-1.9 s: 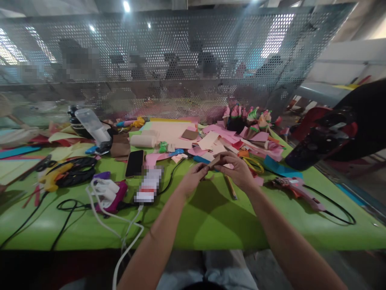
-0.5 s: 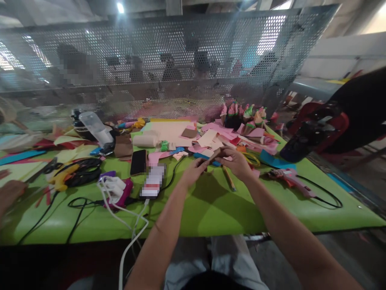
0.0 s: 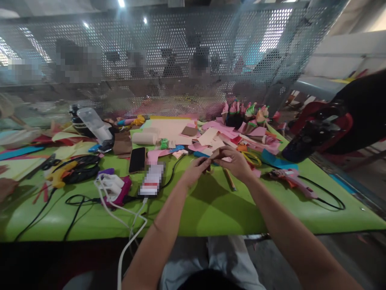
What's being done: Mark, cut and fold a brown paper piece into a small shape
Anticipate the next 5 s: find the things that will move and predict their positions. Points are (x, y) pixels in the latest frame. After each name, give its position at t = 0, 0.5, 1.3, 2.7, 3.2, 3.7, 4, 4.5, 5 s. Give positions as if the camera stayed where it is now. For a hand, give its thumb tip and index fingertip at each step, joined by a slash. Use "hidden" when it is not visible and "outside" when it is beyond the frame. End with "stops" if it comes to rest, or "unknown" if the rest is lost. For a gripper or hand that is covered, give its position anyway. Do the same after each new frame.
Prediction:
right hand: (212, 159)/(214, 161) (212, 159)/(214, 161) (219, 154)/(221, 156) (221, 151)/(222, 154) (220, 152)/(222, 155) (220, 152)/(221, 155) (219, 153)/(220, 156) (218, 155)/(219, 156) (216, 157)/(217, 157)

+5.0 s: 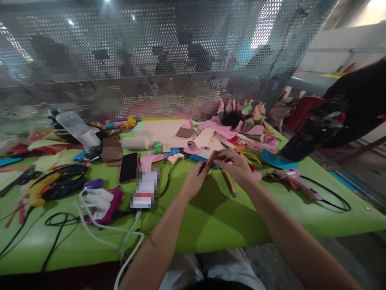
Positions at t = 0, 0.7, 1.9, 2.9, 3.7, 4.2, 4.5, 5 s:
brown paper piece: (211, 160) (209, 160) (207, 159) (203, 159) (205, 162) stops
left hand: (209, 166)/(211, 168) (210, 167)/(210, 165) (205, 165)/(204, 166) (204, 162)/(202, 160) (199, 159)/(198, 160) (202, 160)/(202, 162) (203, 161)/(205, 163) (198, 162)/(201, 163)
right hand: (215, 161)/(215, 162) (216, 159)/(215, 155) (211, 164)/(212, 150) (211, 163)/(209, 158) (212, 164)/(212, 161) (213, 164)/(213, 164) stops

